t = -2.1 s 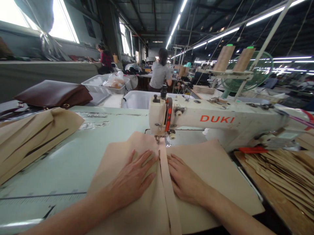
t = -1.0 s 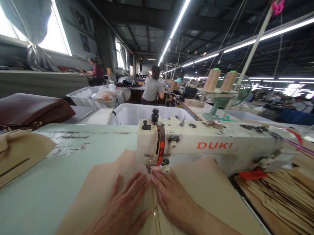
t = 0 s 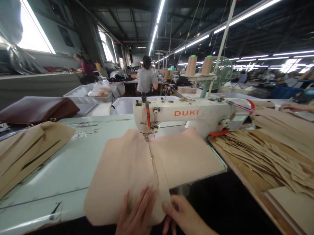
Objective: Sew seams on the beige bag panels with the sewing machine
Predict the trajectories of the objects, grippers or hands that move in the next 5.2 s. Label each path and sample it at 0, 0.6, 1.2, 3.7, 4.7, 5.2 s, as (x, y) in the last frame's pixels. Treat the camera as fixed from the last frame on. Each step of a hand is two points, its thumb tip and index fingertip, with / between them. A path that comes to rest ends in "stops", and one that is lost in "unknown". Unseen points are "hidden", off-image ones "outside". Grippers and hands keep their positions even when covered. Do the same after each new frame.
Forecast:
beige bag panel with zipper: (152, 166) (151, 164) (149, 164) (149, 149) (147, 149) (143, 142)
left hand: (140, 216)/(158, 196) (135, 187)/(137, 180) (136, 193)/(144, 174) (144, 169)/(151, 164) (146, 177)/(152, 162) (150, 168)/(155, 148)
right hand: (164, 207)/(160, 214) (156, 191)/(151, 189) (157, 193)/(151, 190) (153, 145)/(151, 143) (150, 137)/(151, 137) (156, 143)/(148, 143)

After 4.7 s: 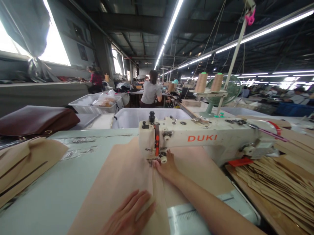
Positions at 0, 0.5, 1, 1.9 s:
beige bag panel with zipper: (151, 180) (147, 170) (142, 164) (136, 159)
left hand: (149, 231)/(159, 207) (155, 215)/(163, 185) (152, 205)/(157, 174) (155, 192)/(157, 170)
right hand: (155, 161)/(156, 160) (161, 170)/(152, 170) (160, 170)/(152, 171) (162, 169)/(156, 169)

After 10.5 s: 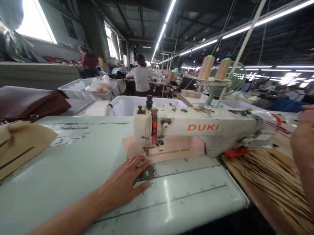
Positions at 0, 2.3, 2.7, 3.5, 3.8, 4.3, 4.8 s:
beige bag panel with zipper: (166, 150) (182, 199) (185, 204) (184, 196) (184, 202) (184, 194) (185, 201)
right hand: (286, 120)/(279, 113) (160, 222)/(153, 217) (165, 218)/(159, 211) (167, 216)/(155, 208) outside/(164, 216) (178, 233)/(165, 229) outside

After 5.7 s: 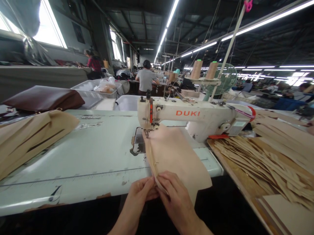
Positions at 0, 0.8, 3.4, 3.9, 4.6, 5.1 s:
beige bag panel with zipper: (172, 160) (172, 157) (166, 146) (165, 147) (166, 145) (166, 150)
left hand: (158, 176)/(163, 181) (158, 177)/(162, 183) (144, 148)/(149, 140) (143, 161)/(153, 151) (144, 156)/(155, 148) (145, 156)/(154, 148)

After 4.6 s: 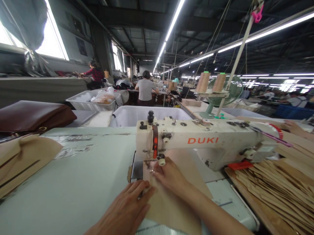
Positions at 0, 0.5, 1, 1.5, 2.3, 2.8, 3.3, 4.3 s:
beige bag panel with zipper: (174, 183) (175, 189) (175, 173) (173, 165) (172, 164) (173, 165) (168, 179) (173, 188)
left hand: (146, 205)/(160, 190) (146, 204)/(159, 189) (143, 207)/(158, 188) (144, 194)/(153, 175) (148, 194)/(152, 171) (149, 193)/(153, 171) (145, 185)/(152, 174) (142, 197)/(149, 172)
right hand: (155, 172)/(154, 171) (153, 163)/(154, 162) (159, 190)/(150, 185) (157, 180)/(150, 172) (159, 175)/(152, 167) (158, 176)/(152, 168) (155, 161)/(158, 159) (148, 183)/(150, 167)

